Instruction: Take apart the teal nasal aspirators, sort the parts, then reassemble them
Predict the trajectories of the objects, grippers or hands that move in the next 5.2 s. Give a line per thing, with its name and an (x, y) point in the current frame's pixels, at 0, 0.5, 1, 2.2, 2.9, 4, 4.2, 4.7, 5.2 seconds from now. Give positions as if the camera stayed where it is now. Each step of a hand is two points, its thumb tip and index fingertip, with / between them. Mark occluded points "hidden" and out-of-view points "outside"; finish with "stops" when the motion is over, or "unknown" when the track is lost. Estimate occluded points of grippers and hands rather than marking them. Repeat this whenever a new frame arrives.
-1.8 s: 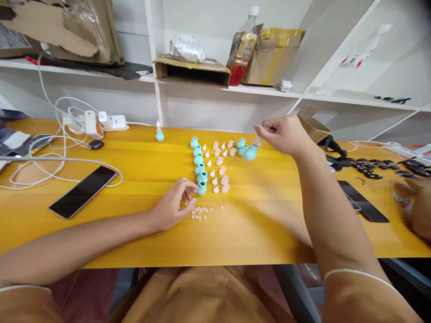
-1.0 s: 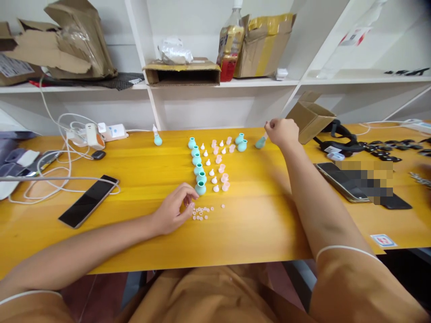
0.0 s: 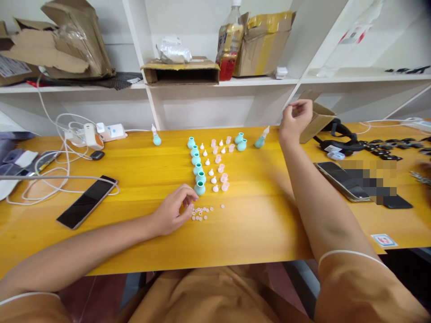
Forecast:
white nozzle tip: (223, 151) (223, 151) hidden (202, 181) (202, 206) (202, 213) stops
left hand: (192, 204)/(197, 201) (190, 205)/(197, 201) (187, 213)/(193, 206) (186, 195)/(185, 191) (197, 213)/(192, 209) (201, 219)/(194, 210) (201, 218)/(194, 212) (201, 221)/(195, 214) (200, 223)/(196, 210)
right hand: (290, 109)/(287, 106) (237, 130)/(235, 129) unknown

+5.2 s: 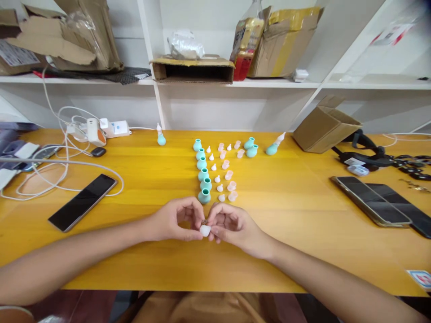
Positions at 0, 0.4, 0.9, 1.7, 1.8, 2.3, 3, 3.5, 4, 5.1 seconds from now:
white nozzle tip: (205, 231) (202, 233) (191, 213) (191, 206) (192, 206) (195, 206) (195, 208) (193, 207) (191, 208) hidden
translucent pink chamber: (240, 153) (240, 153) (240, 153) (240, 153) (240, 153) (240, 153) (240, 156) (242, 158) (226, 180) (218, 205)
left hand: (203, 240)/(200, 222) (200, 238)/(204, 231) (194, 220)/(193, 210) (194, 210)/(192, 203) (194, 210)/(192, 202) (197, 211)/(195, 206) (198, 211)/(195, 207) (195, 206)/(196, 205) (192, 209)/(194, 207) (196, 218)/(197, 220)
right hand: (210, 231)/(211, 225) (211, 230)/(210, 225) (267, 169)/(269, 170) (261, 156)/(267, 162) (256, 151)/(262, 157) (246, 161)/(242, 150) (241, 163)/(235, 152) (241, 163)/(237, 155) (234, 182)/(229, 169) (226, 204)/(217, 195)

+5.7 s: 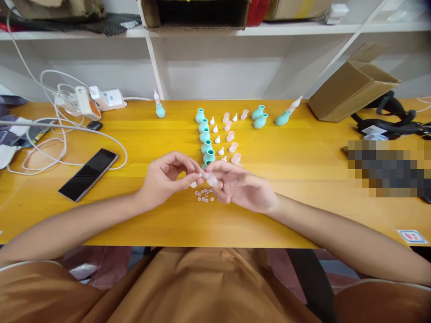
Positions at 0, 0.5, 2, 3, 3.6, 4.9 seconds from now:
translucent pink chamber: (211, 180) (210, 187) (211, 180) (211, 181) (213, 180) (219, 175)
small translucent pink ring: (203, 175) (204, 185) (204, 179) (204, 181) (204, 180) hidden
left hand: (200, 179)/(193, 175) (202, 190)/(205, 188) (203, 186)/(204, 181) (203, 186)/(203, 182) (202, 185)/(204, 179) (183, 198)/(191, 187)
right hand: (229, 186)/(210, 173) (227, 194)/(206, 180) (223, 193)/(198, 177) (221, 197)/(197, 179) (223, 197)/(198, 179) (223, 163)/(213, 178)

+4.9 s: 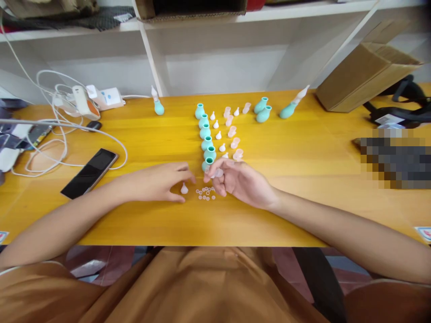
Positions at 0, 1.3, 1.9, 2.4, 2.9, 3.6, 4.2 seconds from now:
white nozzle tip: (185, 188) (202, 190) (210, 196) (210, 200) (209, 197) (207, 180) (209, 195)
translucent pink chamber: (218, 173) (214, 190) (219, 198) (221, 201) (219, 197) (217, 181) (219, 198)
left hand: (184, 197)/(192, 185) (207, 197)/(205, 192) (216, 201)/(206, 198) (208, 206)/(209, 207) (201, 206)/(212, 207) (201, 188)/(202, 186) (204, 198)/(202, 202)
right hand: (223, 160)/(214, 175) (214, 215)/(217, 209) (216, 209)/(226, 208) (215, 214)/(224, 214) (213, 218)/(221, 220) (216, 193)/(221, 193) (217, 208)/(222, 209)

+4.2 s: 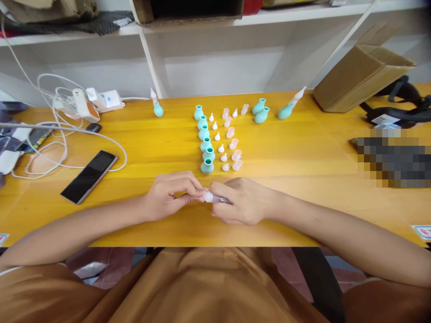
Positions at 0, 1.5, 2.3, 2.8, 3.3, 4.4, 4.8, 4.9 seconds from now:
white nozzle tip: (207, 196) (192, 179) (187, 169) (186, 169) (187, 169) (201, 187) stops
translucent pink chamber: (218, 199) (204, 179) (198, 169) (198, 168) (198, 169) (211, 185) (211, 189) (211, 189)
teal aspirator bulb: (262, 116) (262, 116) (262, 116) (261, 113) (260, 104) (230, 181) (224, 186) (225, 186)
left hand: (202, 199)/(201, 204) (197, 184)/(198, 177) (193, 171)/(192, 168) (194, 171)/(192, 168) (193, 171)/(193, 167) (206, 195)/(200, 188) (206, 197)/(196, 192) (206, 197)/(196, 192)
right hand: (215, 209)/(221, 210) (215, 193)/(212, 201) (260, 120)/(260, 116) (253, 125)/(253, 114) (284, 107)/(262, 106) (241, 166)/(219, 171) (232, 175)/(219, 184) (233, 179)/(219, 185)

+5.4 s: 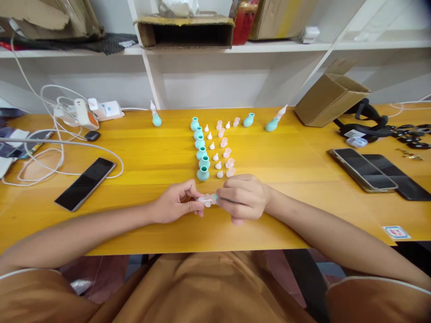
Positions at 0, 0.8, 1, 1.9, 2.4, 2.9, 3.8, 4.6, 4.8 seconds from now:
white nozzle tip: (201, 199) (198, 197) (197, 196) (178, 165) (325, 69) (307, 103) (295, 109) stops
translucent pink chamber: (210, 200) (207, 195) (206, 194) (185, 172) (312, 83) (299, 111) (288, 118) stops
teal aspirator bulb: (218, 198) (216, 193) (216, 191) (197, 182) (292, 103) (288, 120) (280, 126) stops
left hand: (204, 206)/(195, 202) (201, 202)/(194, 201) (200, 203)/(195, 199) (184, 170)/(179, 169) (179, 166)/(184, 169) (187, 172)/(188, 176) (190, 175)/(191, 180) stops
right hand: (226, 228)/(219, 212) (225, 193)/(213, 195) (224, 188)/(212, 190) (211, 208)/(195, 196) (279, 125)/(290, 106) (286, 127)/(284, 122) (288, 126)/(287, 125) (239, 121)/(232, 121) (231, 126)/(224, 126)

